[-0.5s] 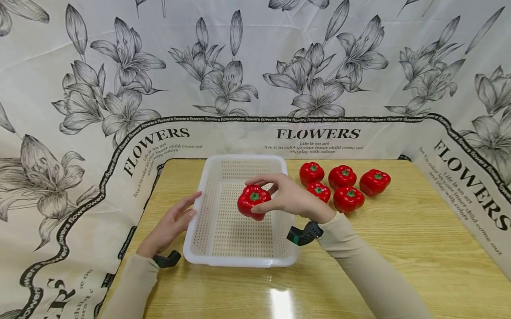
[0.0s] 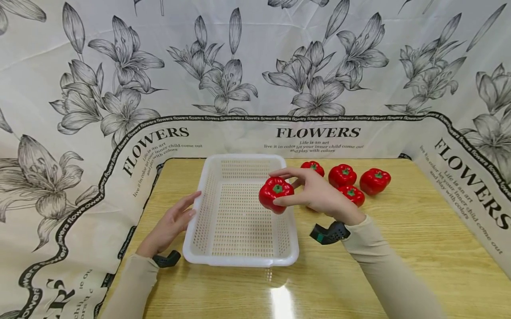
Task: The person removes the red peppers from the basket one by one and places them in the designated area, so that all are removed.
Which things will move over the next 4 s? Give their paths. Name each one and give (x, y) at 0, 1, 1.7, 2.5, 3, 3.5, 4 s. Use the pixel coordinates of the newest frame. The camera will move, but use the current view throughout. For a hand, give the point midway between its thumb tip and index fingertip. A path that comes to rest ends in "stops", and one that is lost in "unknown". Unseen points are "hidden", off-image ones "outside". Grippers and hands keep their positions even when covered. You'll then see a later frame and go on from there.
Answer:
red bell pepper: (275, 194) (334, 189) (372, 193) (387, 200) (384, 207) (380, 209) (381, 210)
right hand: (281, 188) (342, 179) (377, 184) (396, 190) (393, 197) stops

